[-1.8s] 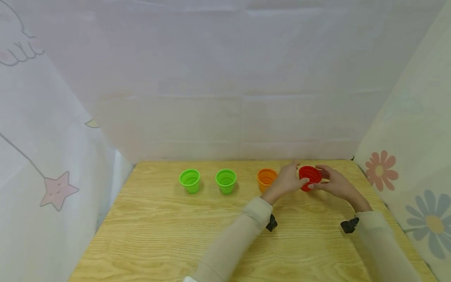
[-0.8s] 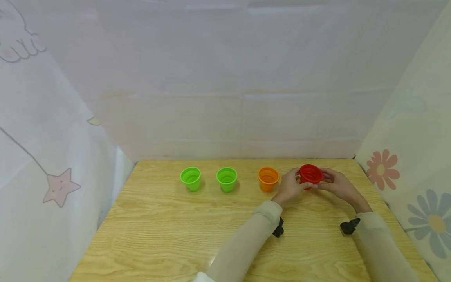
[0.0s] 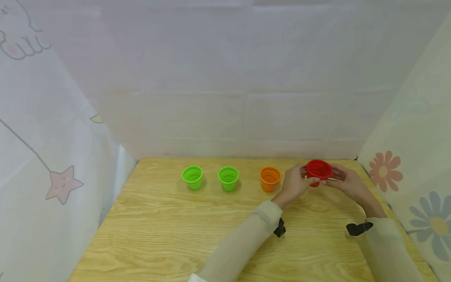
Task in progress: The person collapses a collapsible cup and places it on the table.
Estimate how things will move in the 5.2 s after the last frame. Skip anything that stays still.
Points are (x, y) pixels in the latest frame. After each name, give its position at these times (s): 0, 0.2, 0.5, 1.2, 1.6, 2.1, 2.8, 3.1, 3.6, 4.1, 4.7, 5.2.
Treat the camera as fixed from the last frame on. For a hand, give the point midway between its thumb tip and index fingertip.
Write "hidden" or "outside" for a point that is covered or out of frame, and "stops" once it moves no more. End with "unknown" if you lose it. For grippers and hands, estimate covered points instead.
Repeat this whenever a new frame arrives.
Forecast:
red collapsible cup: (318, 172) (318, 169) (309, 169) (273, 181) (255, 191) (250, 198) (249, 208) (250, 210) (250, 206) (250, 208) stops
left hand: (310, 171) (309, 169) (300, 168) (265, 181) (245, 190) (240, 198) (239, 201) (238, 201) (237, 195) (239, 199) (240, 202) (241, 203)
right hand: (316, 173) (316, 170) (308, 170) (274, 184) (255, 193) (251, 199) (249, 200) (249, 199) (250, 199) (249, 203) stops

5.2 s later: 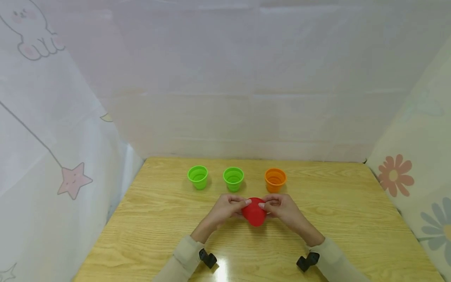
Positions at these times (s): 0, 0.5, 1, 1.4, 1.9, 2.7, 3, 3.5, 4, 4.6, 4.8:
red collapsible cup: (254, 211) (256, 211) (257, 208) (254, 205) (257, 205) (255, 216) (254, 214) (255, 202) (257, 209) (259, 214) (259, 210)

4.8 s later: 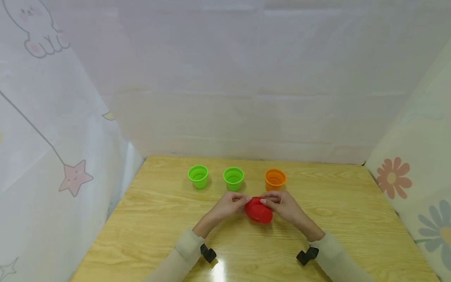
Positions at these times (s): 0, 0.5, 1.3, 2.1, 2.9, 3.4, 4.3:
red collapsible cup: (259, 210) (257, 200) (256, 210) stops

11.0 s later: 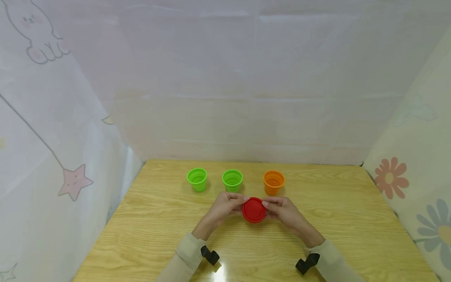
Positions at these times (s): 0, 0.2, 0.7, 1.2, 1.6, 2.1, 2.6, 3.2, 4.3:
left hand: (243, 200) (244, 201) (242, 199) (245, 203) (247, 207) stops

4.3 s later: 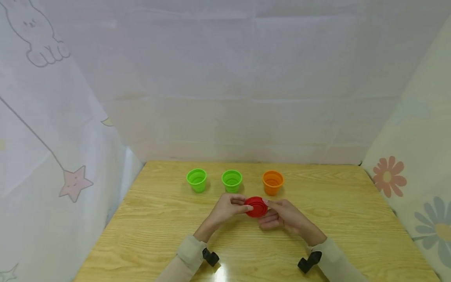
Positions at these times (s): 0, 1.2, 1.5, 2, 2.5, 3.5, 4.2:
red collapsible cup: (256, 207) (255, 204) (255, 205) (258, 206) (258, 207) (297, 196) (316, 191)
left hand: (246, 206) (249, 206) (249, 207) (246, 205) (244, 207) (283, 195) (302, 190)
right hand: (254, 205) (258, 199) (258, 203) (260, 202) (261, 204) (300, 193) (318, 188)

